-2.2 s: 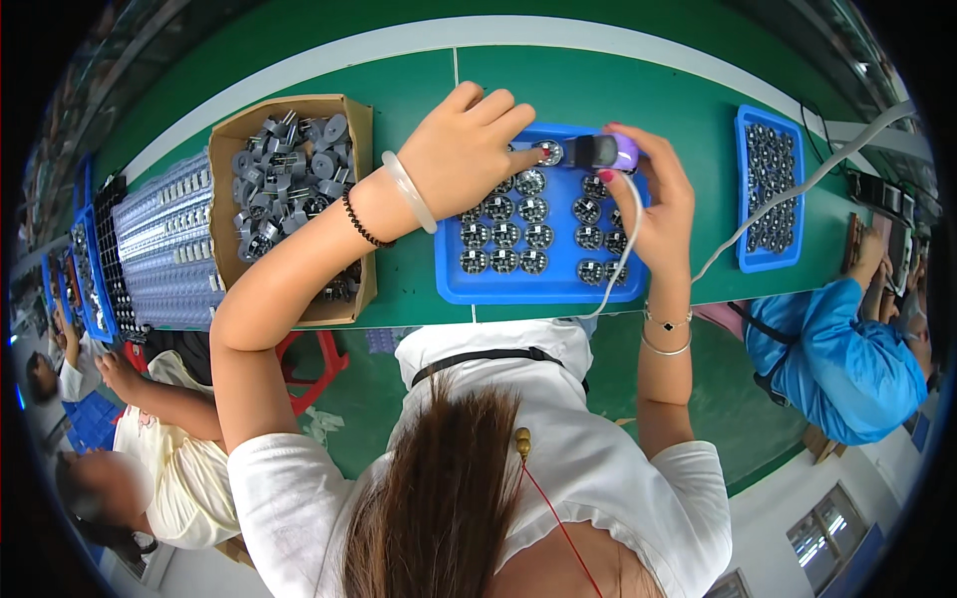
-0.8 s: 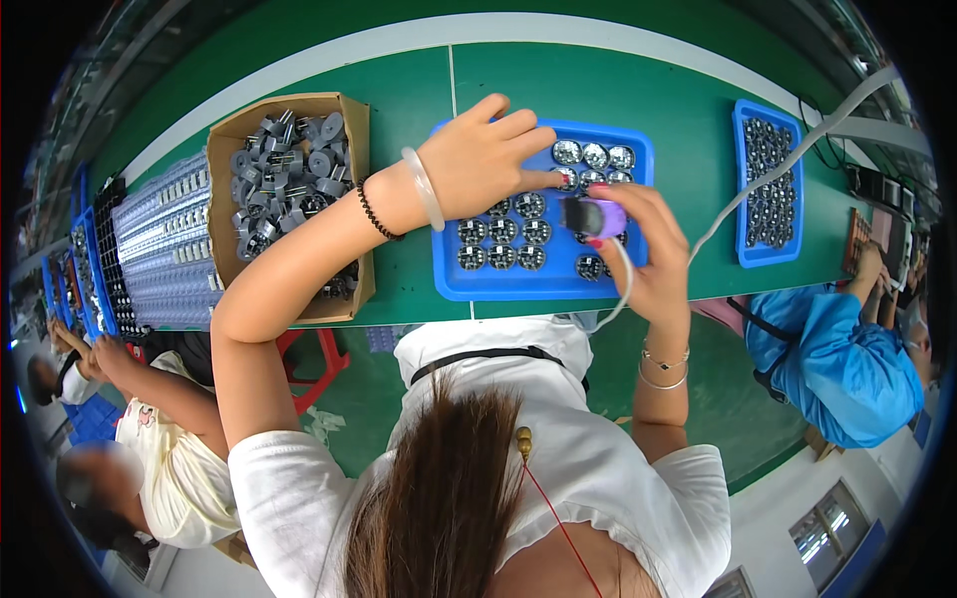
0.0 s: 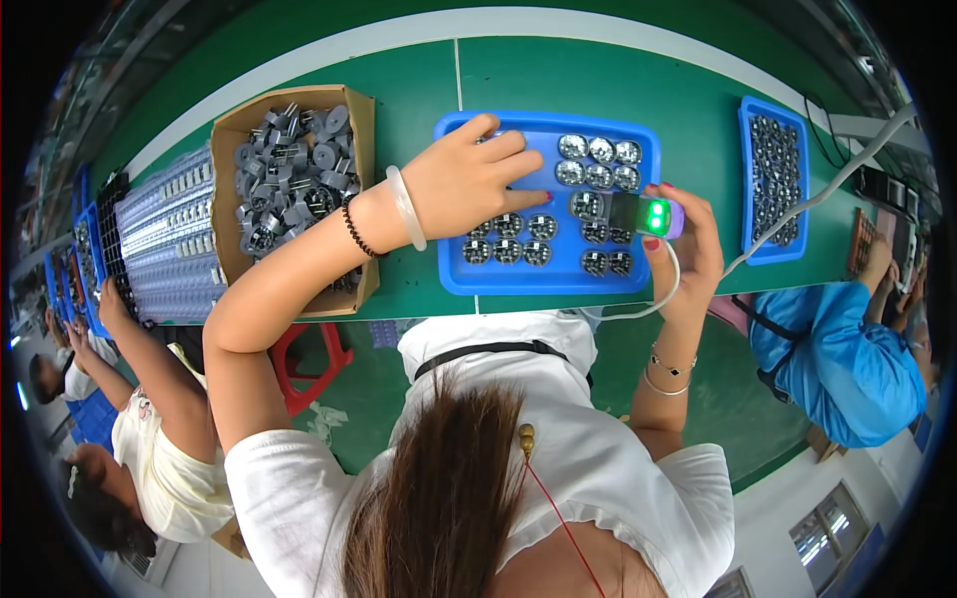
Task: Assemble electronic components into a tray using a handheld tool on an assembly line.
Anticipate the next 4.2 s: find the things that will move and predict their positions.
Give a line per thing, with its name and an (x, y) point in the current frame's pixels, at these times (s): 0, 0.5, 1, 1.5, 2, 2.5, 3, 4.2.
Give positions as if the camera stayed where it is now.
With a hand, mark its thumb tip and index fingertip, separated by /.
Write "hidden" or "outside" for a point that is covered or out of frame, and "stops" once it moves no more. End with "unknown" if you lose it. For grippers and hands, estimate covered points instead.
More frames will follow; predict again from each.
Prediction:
purple handheld tester with white cable: (646, 215) (618, 213) (623, 210) (602, 249) (588, 237) (603, 266) (579, 268) (561, 138)
round circuit module: (586, 206) (579, 205) (579, 201) (570, 200) stops
round circuit module: (541, 227) (541, 227) (541, 227) (541, 227) (550, 227) (562, 223) (571, 224) (571, 224)
round circuit module: (537, 253) (537, 253) (537, 253) (537, 253) (537, 253) (537, 253) (546, 255) (563, 260)
left hand: (503, 197)/(544, 196) (510, 197)/(554, 196) (551, 219)/(565, 203) (550, 213)/(556, 204) (524, 238)/(547, 224) (529, 237)/(556, 220) (517, 259)/(537, 250) (479, 151)/(521, 142)
right hand: (628, 233)/(649, 188) (612, 230)/(634, 187) (617, 231)/(640, 188) (597, 267)/(612, 226) (582, 257)/(596, 215) (600, 282)/(617, 241) (576, 286)/(589, 246) (569, 158)/(567, 113)

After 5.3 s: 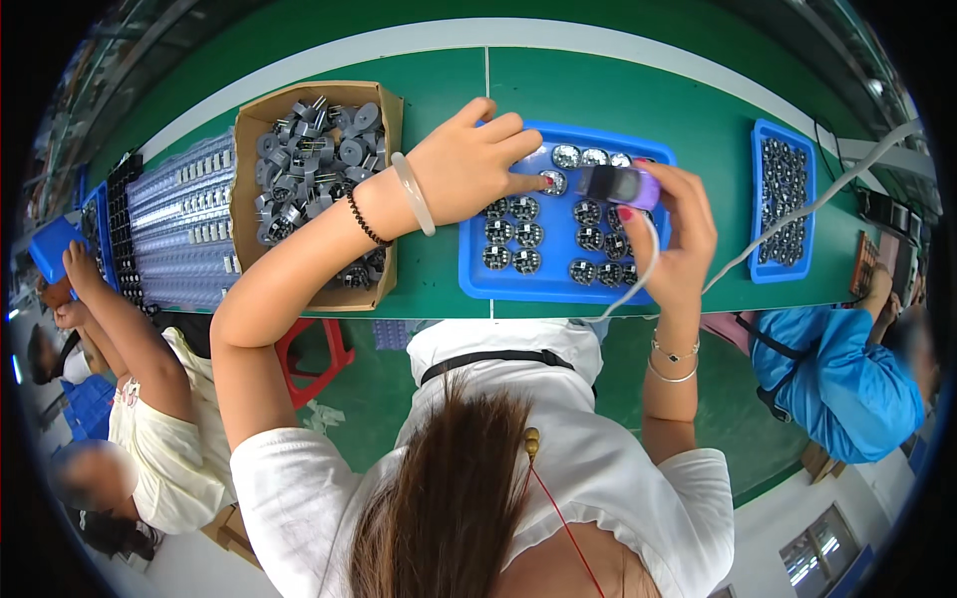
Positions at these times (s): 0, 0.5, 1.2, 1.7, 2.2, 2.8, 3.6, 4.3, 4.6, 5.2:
purple handheld tester with white cable: (622, 185) (570, 215) (583, 250) (583, 246) (576, 289) (583, 283) (547, 245) (583, 237) (533, 280) (576, 226)
round circuit module: (523, 208) (533, 206) (560, 208) (561, 207) (561, 207) (561, 207) (561, 207) (561, 207) (561, 207) hidden
round circuit module: (528, 233) (528, 233) (528, 233) (542, 234) (566, 241) (564, 240) hidden hidden hidden hidden
round circuit module: (526, 260) (526, 260) (526, 260) (526, 260) (526, 260) (540, 264) stops
round circuit module: (498, 230) (498, 230) hidden hidden hidden hidden (510, 237) (532, 237) stops
round circuit module: (496, 257) (496, 257) (496, 257) (496, 257) (496, 257) (496, 257) (496, 257) (496, 257) (496, 257) (513, 269)
left hand: (507, 178)/(540, 179) (495, 173)/(537, 172) (521, 207)/(558, 205) (504, 237)/(531, 235) (520, 241)/(559, 232) (501, 269)/(530, 262) (459, 251)/(501, 237) (482, 245)/(524, 233) (442, 270)/(474, 255) (479, 277)/(511, 261)
right hand: (616, 207)/(632, 166) (571, 237)/(575, 196) (583, 271)/(595, 229) (578, 267)/(591, 227) (578, 305)/(592, 266) (586, 303)/(601, 266) (547, 267)/(552, 226) (585, 260)/(605, 211) (538, 296)/(536, 260) (582, 250)/(597, 206)

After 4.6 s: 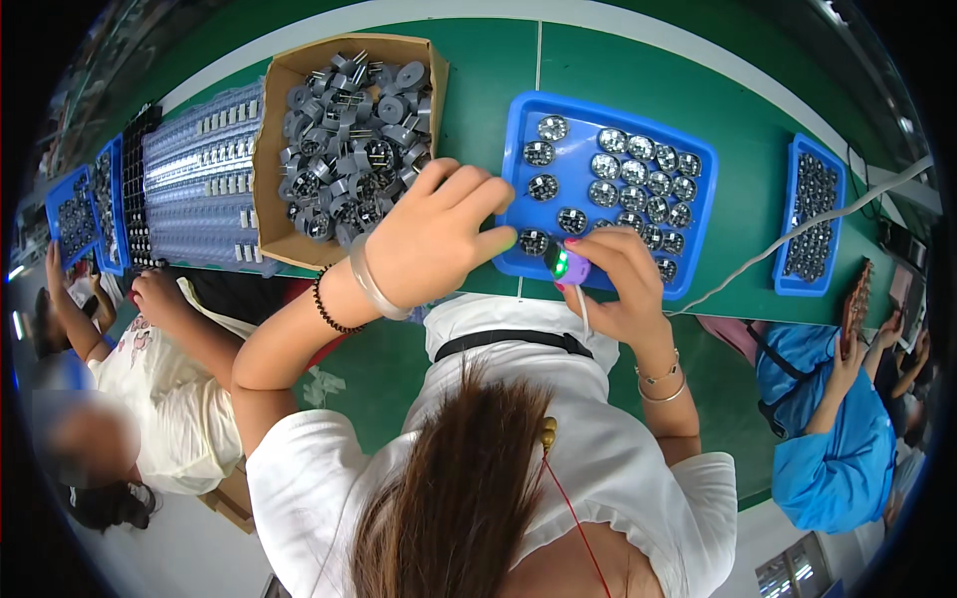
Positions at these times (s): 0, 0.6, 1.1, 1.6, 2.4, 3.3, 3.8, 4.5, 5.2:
purple handheld tester with white cable: (567, 265) (619, 216) (584, 194) (604, 159) (616, 137) (761, 215) (753, 326) (764, 292) hidden
blue plastic tray: (609, 196) (609, 196) (609, 196) (609, 196) (609, 196) (609, 196) (572, 187) (634, 100) outside
orange fixture board: (857, 303) (857, 303) (857, 303) (857, 303) (857, 303) (857, 303) (857, 303) (824, 241) (799, 228)
round circuit module: (534, 242) (547, 250) (546, 248) (546, 248) (546, 248) (546, 248) (514, 235) (589, 147) hidden
round circuit module: (543, 187) (543, 187) (550, 190) (571, 200) (569, 200) hidden hidden hidden hidden
round circuit module: (538, 152) (538, 152) (538, 152) (549, 160) (567, 172) hidden hidden hidden hidden
round circuit module: (552, 129) (552, 129) (552, 129) (552, 129) (552, 129) (566, 130) (528, 128) (583, 47) hidden
left hand: (476, 244)/(510, 232) (511, 254)/(545, 242) (504, 207)/(538, 186) (518, 203)/(558, 190) (515, 172)/(559, 166) (502, 133)/(567, 109) (478, 170)/(473, 101) (547, 89)/(530, 52) outside
right hand: (569, 281)/(573, 245) (621, 241)/(643, 199) (591, 219)/(590, 170) (608, 186)/(619, 141) (624, 159)/(636, 113) (780, 236)/(775, 184) (782, 296)/(786, 301) (783, 263)/(781, 262) (841, 175)/(835, 161)

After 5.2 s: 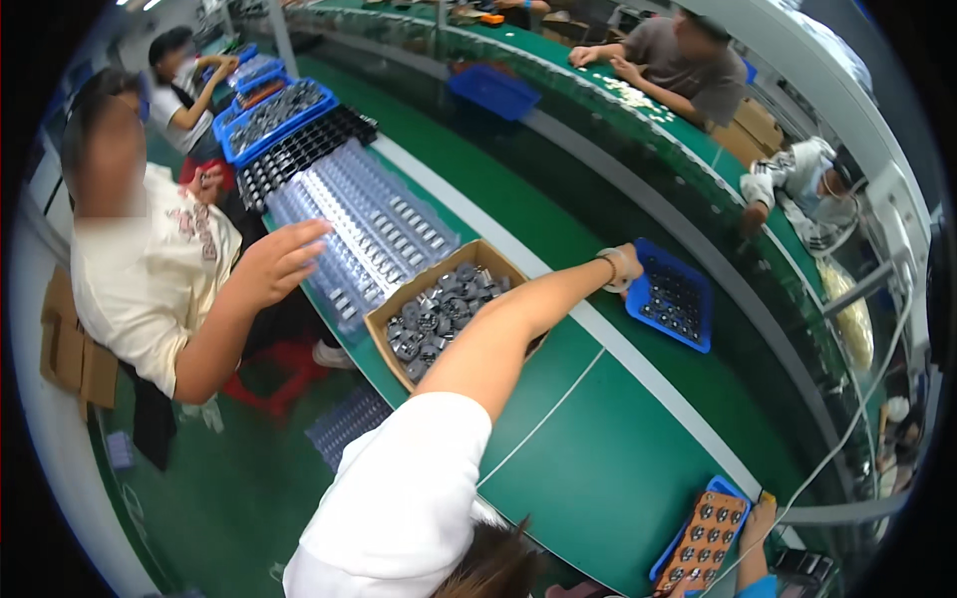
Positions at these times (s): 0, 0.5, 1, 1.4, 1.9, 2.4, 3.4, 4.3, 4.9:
purple handheld tester with white cable: hidden hidden hidden (613, 535) (664, 523) (628, 448) (634, 468) (621, 463) (617, 464)
blue plastic tray: (668, 296) (663, 284) (595, 226) stops
orange fixture board: (703, 544) (715, 546) (648, 497) (577, 475) (561, 473) stops
round circuit module: hidden hidden hidden (610, 461) (604, 458) (604, 458) (604, 458) (585, 437) (597, 442)
left hand: (637, 274)/(635, 269) (627, 297)/(633, 267) (567, 394)/(595, 364) (564, 416)/(589, 404) (555, 428)/(569, 415) (567, 431)/(581, 416) (570, 446)/(594, 432) (573, 442)/(580, 438) (582, 447)/(609, 429)
right hand: (761, 511)/(760, 501) (763, 501)/(763, 489) (659, 558)/(671, 539) (599, 522)/(609, 505) (640, 507)/(657, 503) (614, 454)/(644, 437) (623, 474)/(655, 458) (600, 469)/(631, 451) (595, 469)/(625, 447)

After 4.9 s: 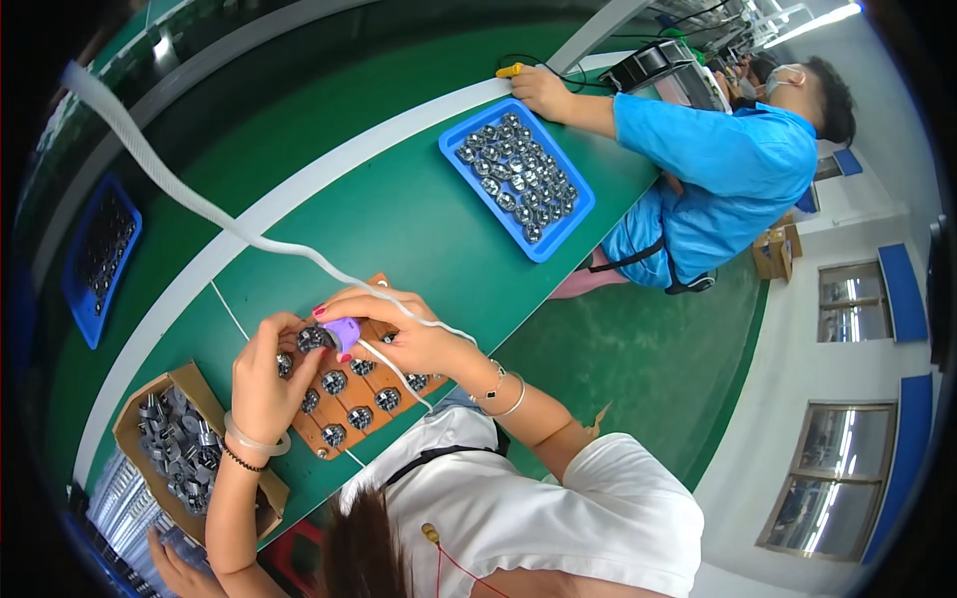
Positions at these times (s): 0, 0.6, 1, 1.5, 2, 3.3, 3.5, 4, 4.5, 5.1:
purple handheld tester with white cable: (341, 333) (356, 316) (379, 292) (390, 300) (421, 277) (417, 287) (420, 286) (419, 286) (457, 270) (432, 331)
round circuit module: (313, 339) (318, 337) (330, 331) stops
round circuit module: hidden hidden hidden (351, 314) (366, 309) (380, 302) (380, 303) (377, 308) (375, 312) (359, 312)
left hand: (318, 355)/(297, 323) (335, 352)/(310, 298) (325, 351)/(316, 303) (353, 334)/(346, 293) (351, 330)/(345, 280) (383, 315)/(379, 307) (385, 311)/(379, 302) (388, 311)/(380, 303) (380, 316)/(372, 302) (396, 360)/(396, 355)
right hand: (341, 363)/(318, 322) (359, 344)/(346, 286) (382, 316)/(382, 263) (395, 320)/(388, 273) (424, 298)/(430, 246) (415, 311)/(415, 261) (419, 308)/(420, 257) (418, 308)/(421, 258) (459, 287)/(469, 243) (431, 349)/(427, 307)

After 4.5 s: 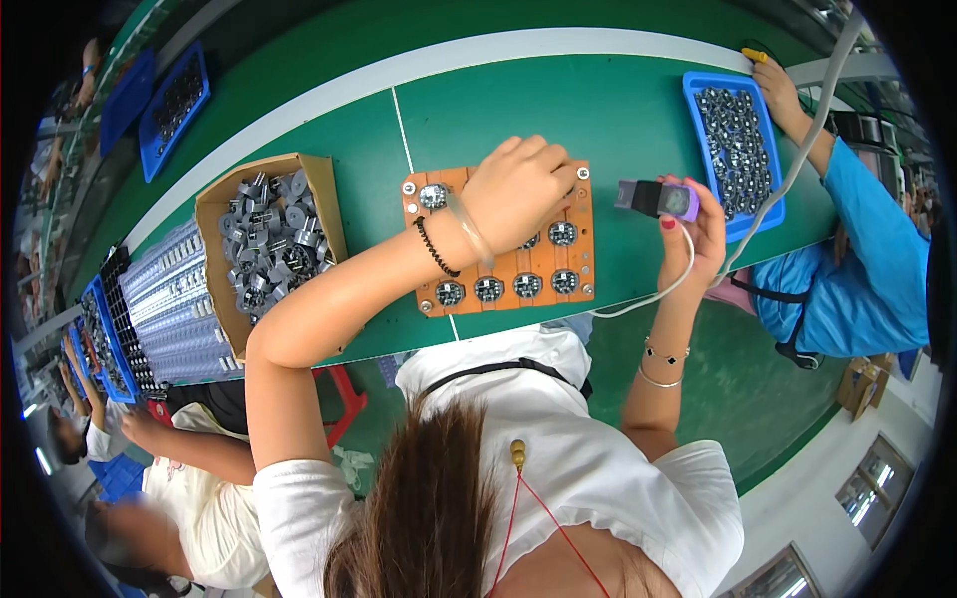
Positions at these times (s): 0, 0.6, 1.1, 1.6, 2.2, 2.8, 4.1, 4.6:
purple handheld tester with white cable: (661, 199) (608, 243) (659, 232) (588, 256) (597, 247) (581, 257) (563, 250) (554, 251)
round circuit module: hidden hidden hidden (508, 239) (544, 241) (520, 239) stops
round circuit module: hidden (442, 244) (442, 244) hidden hidden hidden (505, 245) (449, 244)
left hand: (563, 200)/(563, 182) (556, 252)/(559, 246) (557, 253)/(562, 236) (498, 261)/(519, 246) (529, 259)/(526, 249) (480, 261)/(484, 248) (500, 268)/(493, 253) (443, 263)/(444, 252)
right hand: (658, 216)/(683, 181) (596, 260)/(616, 217) (643, 252)/(669, 209) (572, 277)/(595, 231) (584, 274)/(613, 224) (566, 282)/(593, 229) (553, 276)/(583, 225) (549, 277)/(574, 224)

